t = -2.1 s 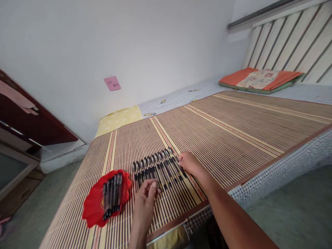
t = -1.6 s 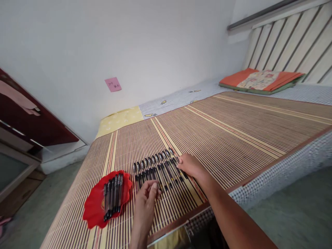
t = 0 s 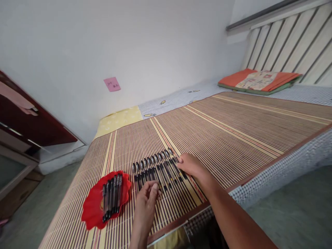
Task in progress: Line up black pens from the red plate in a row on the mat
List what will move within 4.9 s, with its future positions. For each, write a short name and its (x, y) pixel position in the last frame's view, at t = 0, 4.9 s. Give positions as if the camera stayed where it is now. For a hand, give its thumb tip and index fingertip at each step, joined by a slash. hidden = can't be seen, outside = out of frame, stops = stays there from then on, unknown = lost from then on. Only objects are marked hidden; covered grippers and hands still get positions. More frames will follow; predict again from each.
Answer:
left hand: (158, 183)/(160, 184) (121, 235)/(124, 235)
right hand: (180, 164)/(182, 167) outside

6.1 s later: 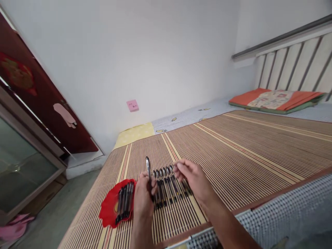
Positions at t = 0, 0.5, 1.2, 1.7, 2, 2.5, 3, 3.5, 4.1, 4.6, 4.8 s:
black pen: (149, 175) (165, 176) (159, 181) (154, 179) (155, 180) (152, 178) (152, 180) (148, 180) (158, 178) (165, 179) (166, 180)
black and clear pen cap: (148, 163) (168, 169) (187, 153) (184, 163) (184, 164) (184, 164) (183, 165) (183, 165) hidden hidden hidden
left hand: (151, 174)/(151, 180) (169, 173)/(170, 181) (160, 174)/(164, 180) (155, 171)/(160, 176) (156, 172)/(160, 175) (154, 172)/(156, 175) (155, 173)/(157, 176) (150, 173)/(151, 176) (164, 176)/(162, 178) (167, 177)/(170, 183) (171, 178)/(170, 182)
right hand: (175, 166)/(171, 170) (163, 159)/(164, 165) (184, 150)/(185, 155) (182, 162)/(183, 164) (183, 162)/(182, 164) (183, 165)/(182, 163) (182, 165)/(181, 164) (184, 161)/(181, 160) (162, 166)/(161, 169) (166, 166)/(167, 171) (166, 168)/(169, 172)

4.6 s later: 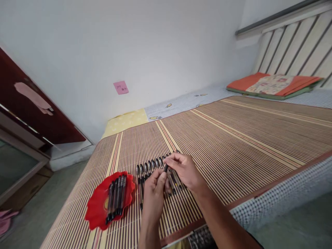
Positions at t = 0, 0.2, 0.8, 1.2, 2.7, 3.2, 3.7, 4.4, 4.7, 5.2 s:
black pen: (163, 176) (165, 176) (167, 175) (167, 176) (165, 182) (157, 178) (165, 180) (198, 171) (197, 173) (191, 174)
thin pen refill: hidden hidden hidden hidden (183, 153) (171, 166) (171, 169) (197, 172) (196, 172) (189, 172)
left hand: (166, 171)/(169, 178) (171, 172)/(169, 176) (173, 172)/(168, 180) (172, 171)/(171, 181) (171, 179)/(168, 190) (169, 177)/(167, 180) (170, 175)/(172, 183) (152, 168)/(156, 167) (155, 170)/(158, 169) (157, 170)/(160, 170)
right hand: (164, 159)/(164, 164) (164, 161)/(167, 166) (168, 158)/(171, 164) (168, 161)/(168, 165) (188, 143)/(187, 142) (173, 153)/(170, 152) (169, 156)/(167, 156) (187, 154)/(186, 155) (187, 157)/(186, 159) (183, 159)/(185, 163)

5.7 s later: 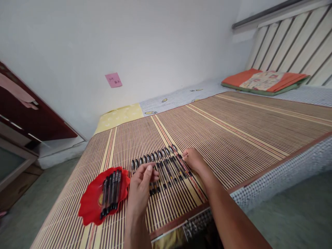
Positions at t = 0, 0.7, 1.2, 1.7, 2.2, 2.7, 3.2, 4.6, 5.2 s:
left hand: (152, 164)/(156, 164) (154, 164)/(156, 165) (154, 165)/(156, 165) (155, 165)/(157, 165) (155, 164)/(157, 165) (156, 165)/(158, 165) (158, 165)/(159, 166) (157, 165)/(158, 166) (172, 185)/(177, 203)
right hand: (186, 158)/(184, 159) (184, 161)/(184, 165) (185, 159)/(185, 163) (190, 160)/(187, 163) (187, 162)/(187, 163) (188, 161)/(187, 163) (188, 160)/(188, 163) (188, 160)/(187, 163) (162, 151)/(143, 180)

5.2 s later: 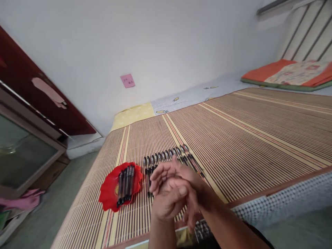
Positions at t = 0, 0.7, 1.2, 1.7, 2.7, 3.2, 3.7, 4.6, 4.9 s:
black pen: (120, 188) (120, 188) (135, 175) (154, 159) (137, 165) (141, 165) (144, 164) (150, 165) (158, 167)
black and clear pen cap: (121, 176) hidden hidden (159, 144) (203, 135) (188, 143) (190, 144) (190, 144) hidden
left hand: (184, 183)/(189, 202) (123, 177)/(125, 180) unknown
right hand: (175, 150)/(156, 175) (177, 142)/(170, 145) (193, 135)/(187, 138) (181, 143)/(174, 143) (199, 133)/(200, 132) (187, 144)/(190, 145) (187, 145)/(188, 144) unknown

